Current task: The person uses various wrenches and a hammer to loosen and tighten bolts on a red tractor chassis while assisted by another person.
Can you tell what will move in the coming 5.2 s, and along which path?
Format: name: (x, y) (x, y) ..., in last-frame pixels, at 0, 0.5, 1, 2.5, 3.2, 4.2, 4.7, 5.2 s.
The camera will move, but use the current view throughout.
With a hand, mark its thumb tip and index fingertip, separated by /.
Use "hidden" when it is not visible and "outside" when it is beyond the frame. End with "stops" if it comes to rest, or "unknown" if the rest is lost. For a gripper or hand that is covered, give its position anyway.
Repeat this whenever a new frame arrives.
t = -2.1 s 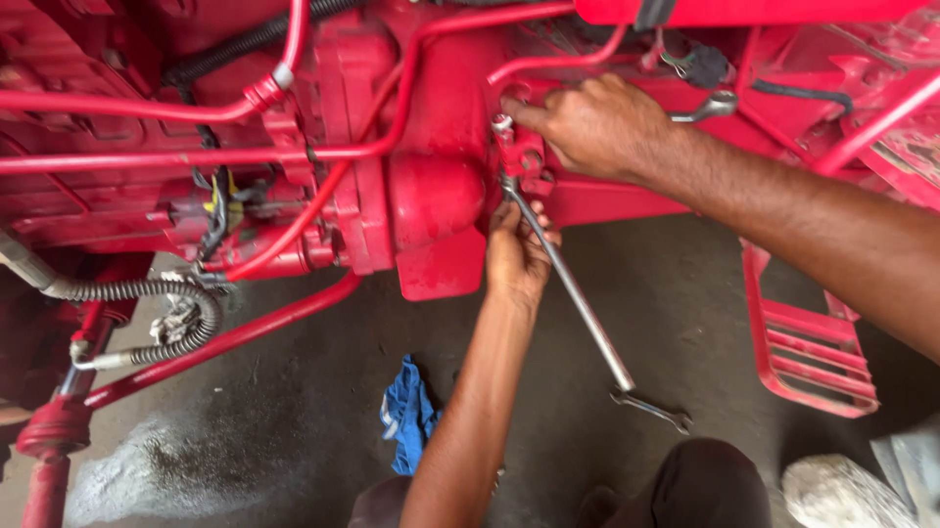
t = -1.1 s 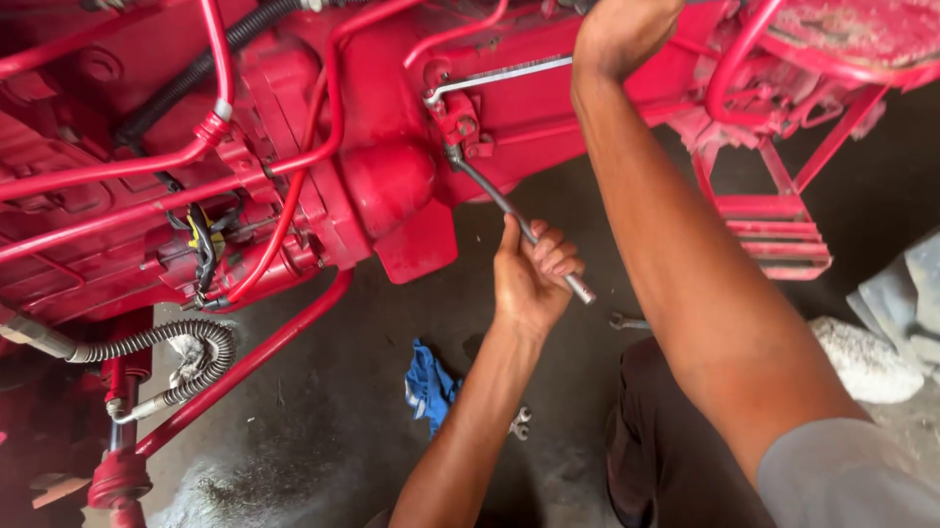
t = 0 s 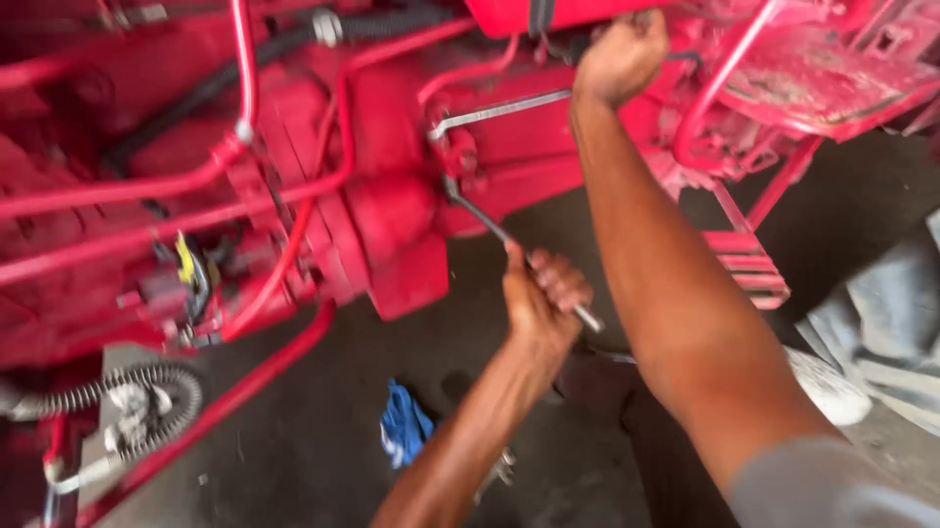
long double-ended ring spanner: (543, 100) (536, 90) (511, 110) (529, 82) (507, 115) (503, 147) (515, 140) (521, 138)
long-handled socket wrench: (521, 254) (526, 258) (533, 275) (528, 268) (526, 259) (508, 261) (515, 248) (510, 260)
left hand: (507, 242)/(536, 268) (511, 243)/(540, 269) (516, 261)/(544, 290) (471, 205)/(467, 189) (479, 203)/(484, 194) (475, 213)/(491, 202) (495, 217)/(515, 236) (488, 231)/(505, 258)
right hand: (633, 15)/(620, 20) outside (589, 30)/(599, 30) (516, 107)/(473, 90) (486, 144)/(483, 137) (505, 155)/(502, 130) (537, 150)/(546, 152) (562, 161)/(579, 153)

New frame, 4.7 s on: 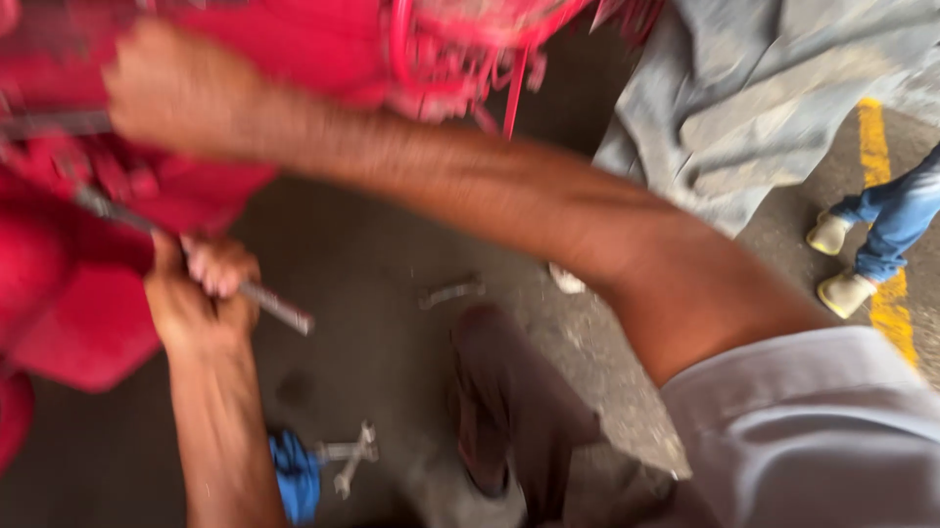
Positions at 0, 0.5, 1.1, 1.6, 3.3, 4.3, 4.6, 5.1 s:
long double-ended ring spanner: (100, 122) (116, 116) (92, 41) (28, 59) (42, 105) outside (36, 48) (47, 113)
long-handled socket wrench: (198, 257) (200, 273) (209, 281) (213, 286) hidden (201, 294) (208, 292) (199, 291)
left hand: (150, 229)/(181, 246) (149, 250)/(185, 276) (142, 252)/(173, 265) (140, 251)/(167, 265) unknown
right hand: (151, 124)/(166, 122) (203, 126)/(220, 110) (79, 11)/outside (61, 78)/outside (27, 151)/outside outside (4, 92)/outside (41, 165)/outside

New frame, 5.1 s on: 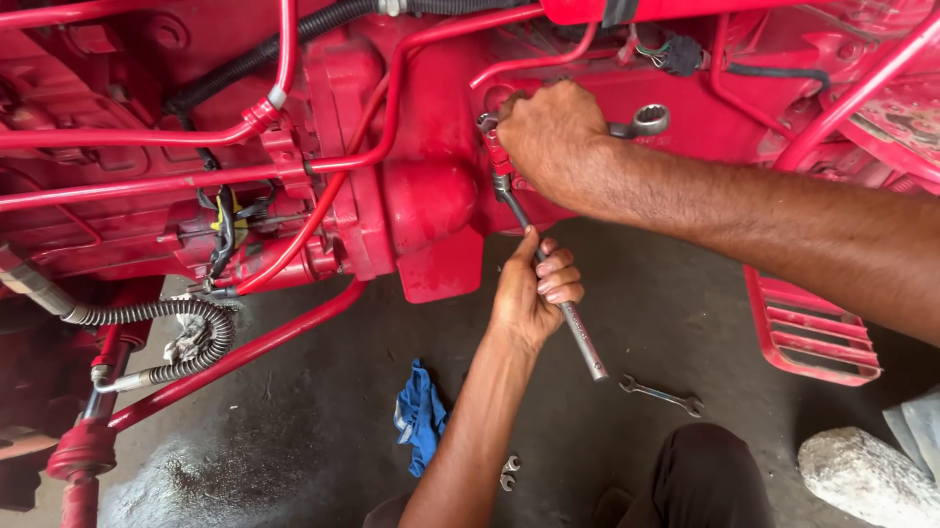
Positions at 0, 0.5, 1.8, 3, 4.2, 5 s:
long double-ended ring spanner: (573, 126) (596, 122) (575, 135) (584, 98) (600, 118) (618, 110)
left hand: (530, 227)/(544, 249) (530, 227)/(544, 250) (524, 231)/(547, 244) (548, 217)/(579, 225) (524, 229)/(553, 236) (525, 235)/(554, 242)
right hand: (544, 153)/(534, 122) (559, 128)/(539, 102) (540, 150)/(533, 129) (557, 116)/(549, 81) (551, 145)/(542, 116) (573, 124)/(561, 98)

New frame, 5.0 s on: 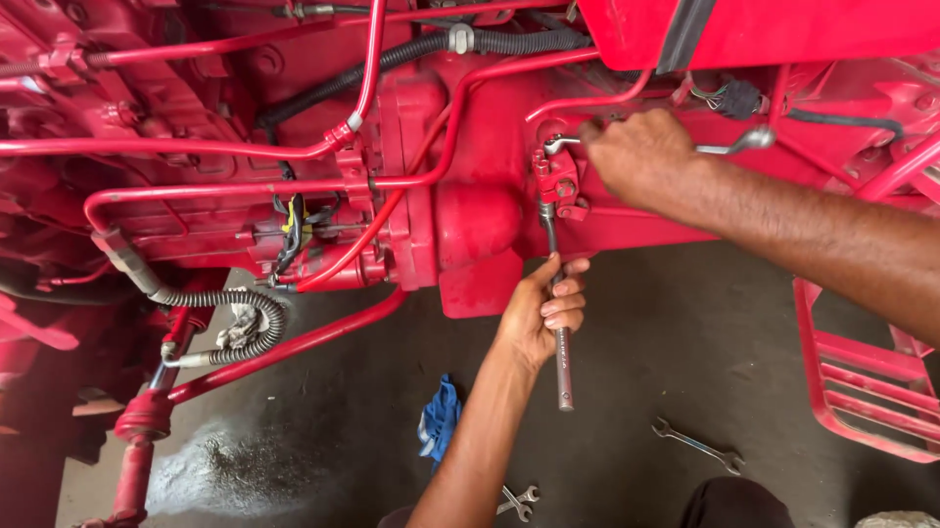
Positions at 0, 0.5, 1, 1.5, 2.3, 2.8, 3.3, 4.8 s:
long double-ended ring spanner: (658, 145) (638, 149) (602, 89) (637, 232) (714, 388) (796, 302) (635, 332) (635, 126)
long-handled socket wrench: (558, 307) (565, 301) (554, 290) (557, 307) (623, 301) (678, 261) (560, 327) (562, 329)
left hand: (552, 256)/(579, 267) (559, 249)/(586, 261) (552, 242)/(582, 252) (549, 237)/(575, 236) (543, 232)/(560, 231) (552, 228)/(563, 224) (546, 226)/(555, 224) (543, 226)/(550, 224)
right hand: (611, 154)/(602, 129) (591, 173)/(591, 147) (600, 101)/(588, 89) (621, 250)/(612, 248) (679, 347)/(647, 358) (764, 268)/(723, 268) (629, 347)/(596, 342) (597, 153)/(549, 147)

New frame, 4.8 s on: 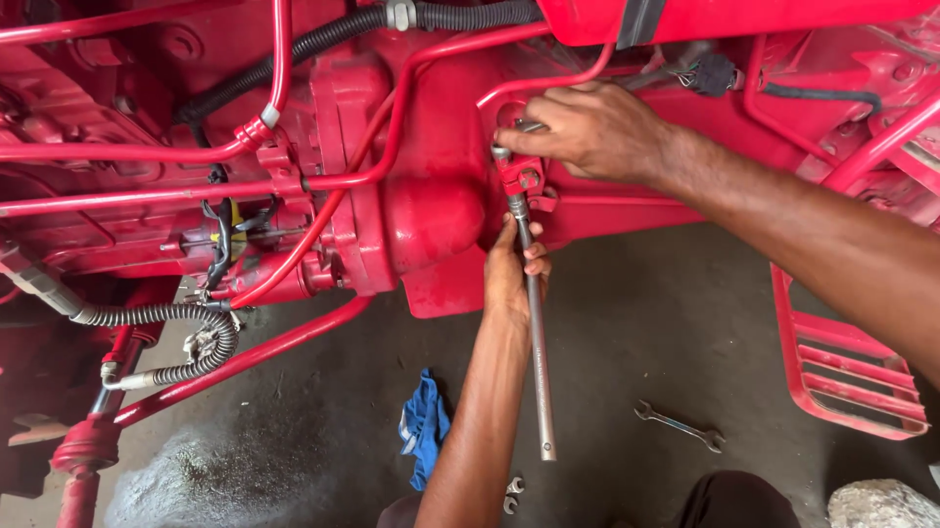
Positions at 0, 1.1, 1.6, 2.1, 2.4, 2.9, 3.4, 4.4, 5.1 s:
long double-ended ring spanner: (590, 109) (615, 176) (579, 99) (598, 161) (543, 147) (618, 140) (576, 163) (577, 154) (593, 93)
right hand: (554, 141)/(500, 138) (533, 185)/(512, 158) (566, 111)/(521, 95) (569, 186)/(520, 107) (568, 181)/(567, 161) (583, 169)/(531, 113) (580, 195)/(531, 125) (573, 179)/(541, 119) (582, 110)/(563, 82)

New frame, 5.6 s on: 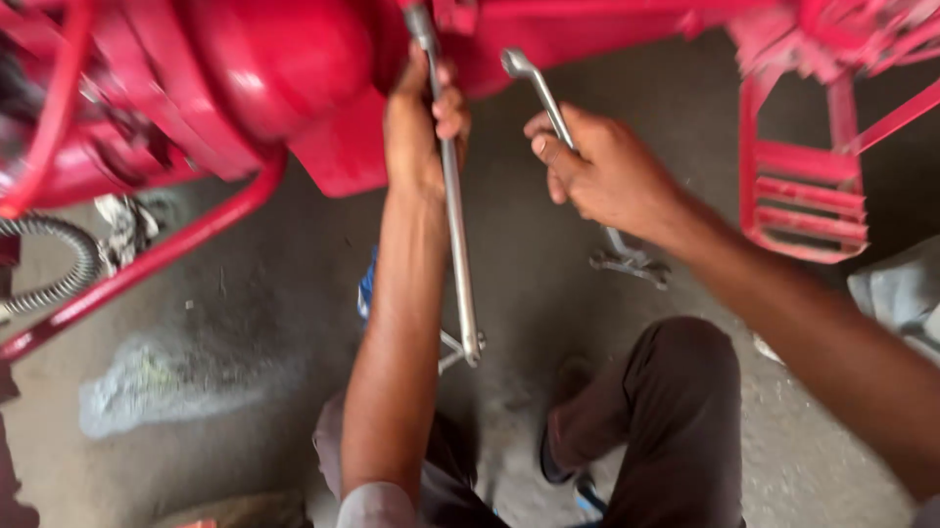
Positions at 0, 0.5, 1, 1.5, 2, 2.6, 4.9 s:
long double-ended ring spanner: (573, 154) (529, 264) (513, 257) (511, 282) stops
long-handled socket wrench: (451, 188) (465, 224) (478, 259) (498, 327) (505, 302) stops
small open-ended wrench: (452, 345) (452, 345) (452, 345) (452, 345) (452, 345) (452, 345) (532, 174)
right hand: (537, 148)/(532, 138) (524, 263)/(521, 254) (506, 256)/(506, 233) (511, 279)/(503, 274) (488, 335)/(488, 328) (492, 329)/(493, 325) outside

